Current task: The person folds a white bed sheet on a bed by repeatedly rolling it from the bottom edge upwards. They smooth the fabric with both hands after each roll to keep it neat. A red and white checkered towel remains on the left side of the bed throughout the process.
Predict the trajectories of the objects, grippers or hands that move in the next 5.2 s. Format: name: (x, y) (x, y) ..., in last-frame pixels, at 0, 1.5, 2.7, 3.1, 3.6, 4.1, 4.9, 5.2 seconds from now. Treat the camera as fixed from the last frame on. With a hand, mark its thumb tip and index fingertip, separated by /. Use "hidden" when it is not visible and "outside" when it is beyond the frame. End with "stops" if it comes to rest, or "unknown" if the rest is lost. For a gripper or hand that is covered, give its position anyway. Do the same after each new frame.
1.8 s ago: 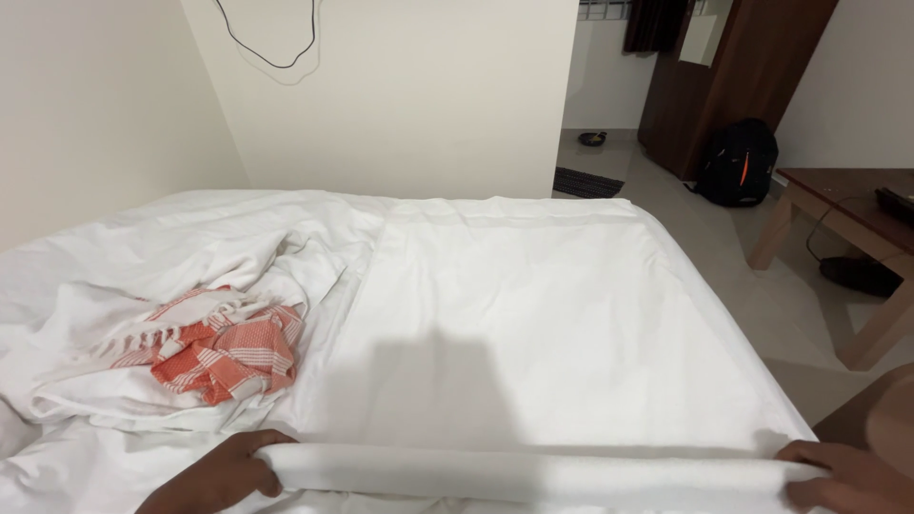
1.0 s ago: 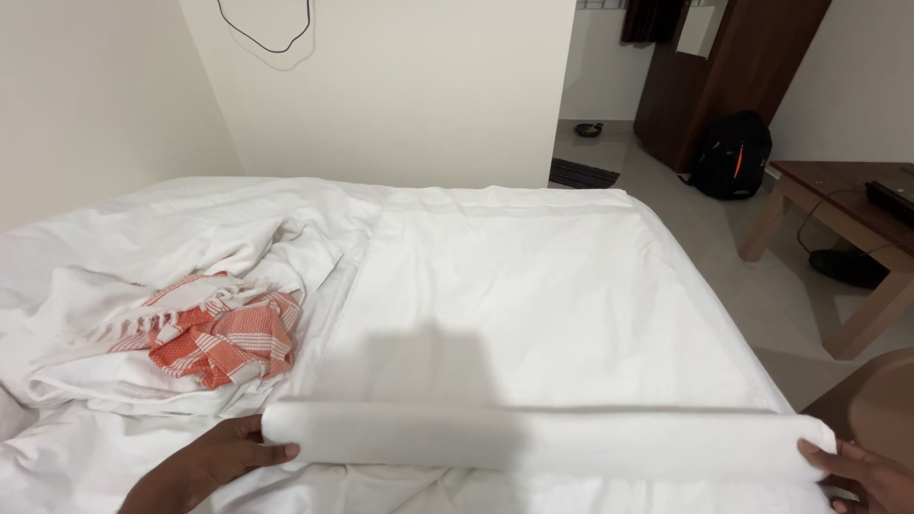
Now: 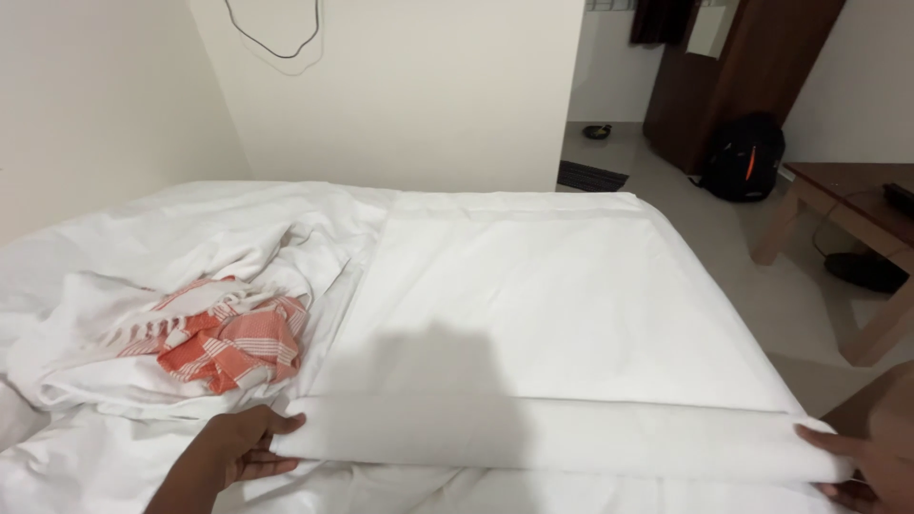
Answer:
left hand: (301, 416)/(280, 424) (410, 466)/(372, 392) (294, 402)/(302, 415) (313, 404)/(307, 423) (317, 396)/(307, 415) (323, 411)/(316, 424) (402, 441)/(412, 384) (386, 441)/(406, 382)
right hand: (807, 422)/(829, 451) (704, 490)/(727, 417) (683, 485)/(673, 406) (684, 476)/(669, 401) (666, 483)/(670, 403) (665, 481)/(672, 404) (649, 457)/(654, 401) (674, 476)/(650, 401)

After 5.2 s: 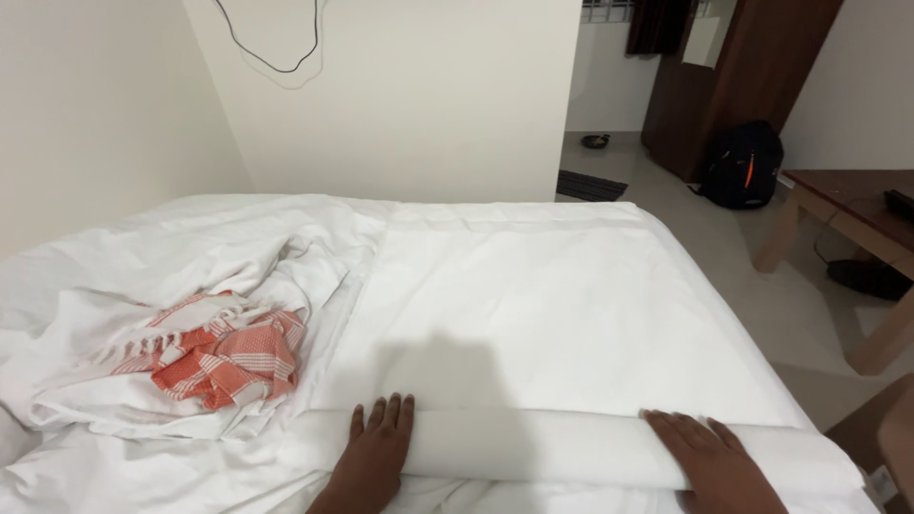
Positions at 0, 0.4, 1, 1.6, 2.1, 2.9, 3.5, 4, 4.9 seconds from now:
white sheet with a woven border band: (537, 360) (545, 377) (536, 374) (532, 360) (535, 358) (537, 349) (527, 364) stops
left hand: (384, 458)/(404, 398) (374, 481)/(399, 416) (371, 486)/(393, 438) (374, 441)/(389, 425) (359, 424)/(344, 385) (314, 389)/(306, 406) (298, 424)/(279, 438) (450, 407)/(435, 374) (483, 387)/(469, 372)
right hand: (678, 493)/(651, 416) (707, 508)/(659, 436) (715, 501)/(663, 457) (713, 455)/(707, 437) (780, 435)/(785, 431) (816, 405)/(828, 430) (814, 439)/(820, 453) (590, 423)/(590, 385) (692, 430)/(688, 401)

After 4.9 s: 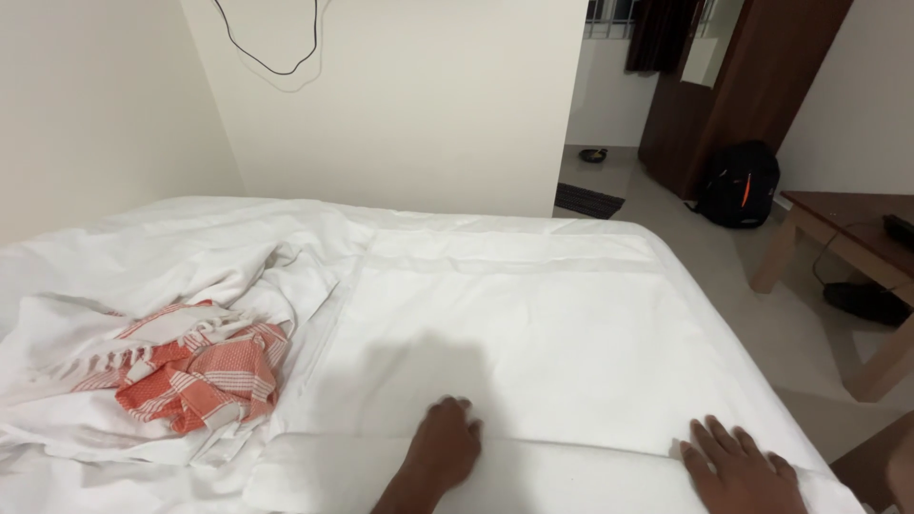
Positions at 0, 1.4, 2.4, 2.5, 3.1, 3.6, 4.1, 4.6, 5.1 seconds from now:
white sheet with a woven border band: (521, 391) (524, 406) (527, 406) (521, 408) (520, 413) (526, 406) (518, 419) (519, 427) (524, 402)
left hand: (474, 423)/(459, 405) (393, 454)/(382, 422) outside/(441, 444) outside/(405, 447) outside/(410, 445) (377, 502)/(410, 436) outside/(400, 464) outside/(399, 479) (372, 482)/(383, 462)
right hand: (696, 474)/(690, 440) (699, 462)/(713, 434) outside/(596, 456) outside/(656, 459) outside/(625, 452) outside/(635, 449) outside/(646, 483) outside/(648, 497) (691, 491)/(673, 453)

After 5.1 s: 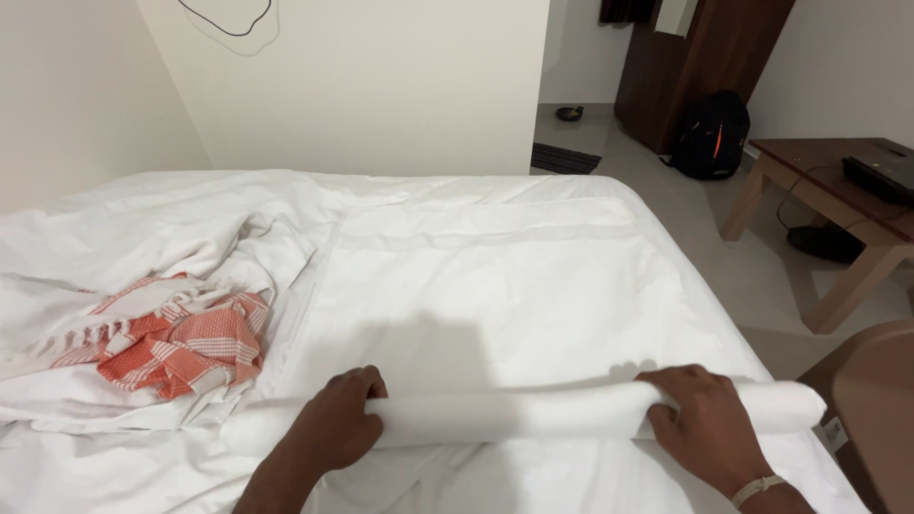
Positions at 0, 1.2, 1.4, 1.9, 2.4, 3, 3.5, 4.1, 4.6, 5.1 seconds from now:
white sheet with a woven border band: (503, 343) (514, 325) (517, 324) (511, 329) (515, 329) (510, 329) (500, 328) stops
left hand: (364, 422)/(373, 405) (371, 380)/(347, 352) (373, 378)/(347, 352) (297, 378)/(258, 384) (283, 366)/(276, 396) (287, 375)/(270, 393) (303, 378)/(266, 362) (328, 387)/(295, 368) (419, 396)/(404, 335) (389, 423)/(392, 351)
right hand: (655, 410)/(639, 380) (638, 377)/(634, 338) (625, 388)/(625, 344) (743, 365)/(761, 355) (764, 353)/(774, 380) (760, 360)/(779, 384) (717, 366)/(754, 338) (650, 383)/(656, 347) (621, 404)/(615, 337) (629, 422)/(609, 339)

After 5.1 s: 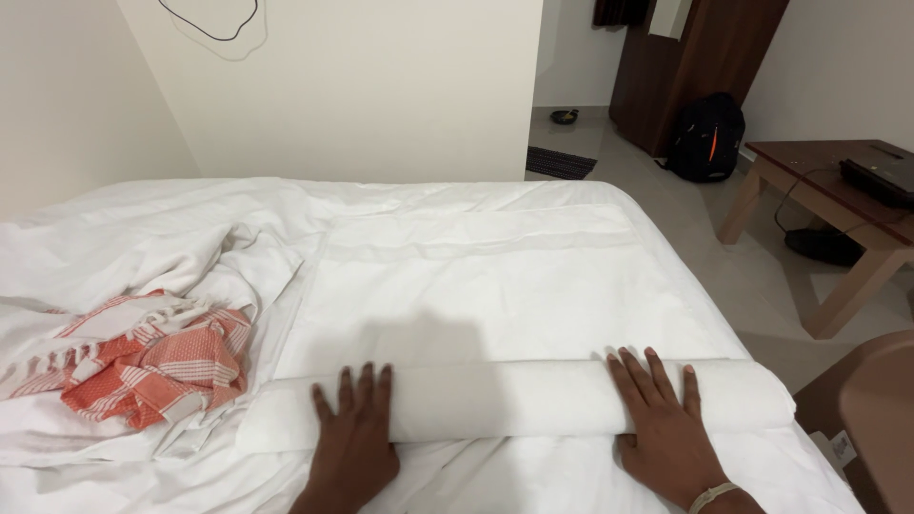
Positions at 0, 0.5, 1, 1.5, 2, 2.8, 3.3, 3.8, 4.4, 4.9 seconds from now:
white sheet with a woven border band: (497, 343) (503, 344) (506, 370) (506, 386) (514, 384) (515, 380) (513, 389) (522, 397) (519, 385) (520, 384)
left hand: (380, 445)/(383, 368) (378, 432)/(400, 371) (366, 463)/(393, 405) (371, 479)/(387, 460) (373, 480)/(393, 443) (370, 488)/(393, 445) (373, 492)/(392, 436) (364, 503)/(393, 443) (377, 487)/(393, 454) (384, 471)/(402, 438)
right hand: (632, 443)/(610, 354) (637, 433)/(613, 363) (668, 468)/(626, 408) (667, 469)/(630, 432) (772, 495)/(735, 427) (792, 399)/(801, 397) (667, 502)/(626, 416) (698, 483)/(650, 455) (683, 464)/(658, 431) (684, 458)/(668, 421)

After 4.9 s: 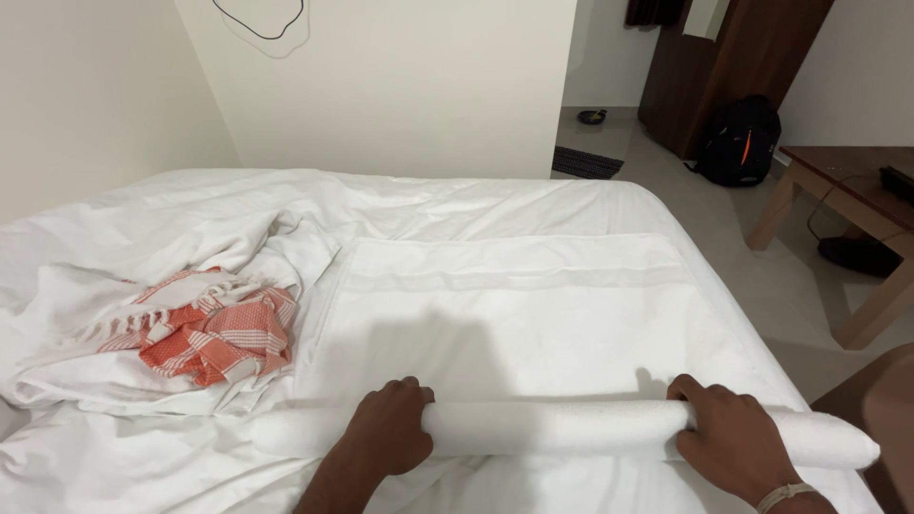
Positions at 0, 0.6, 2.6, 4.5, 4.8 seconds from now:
left hand: (412, 436)/(427, 408) (407, 414)/(422, 369) unknown
right hand: (689, 439)/(675, 406) (692, 415)/(681, 381) (705, 390)/(715, 360) (679, 444)/(660, 367) (679, 438)/(657, 364)

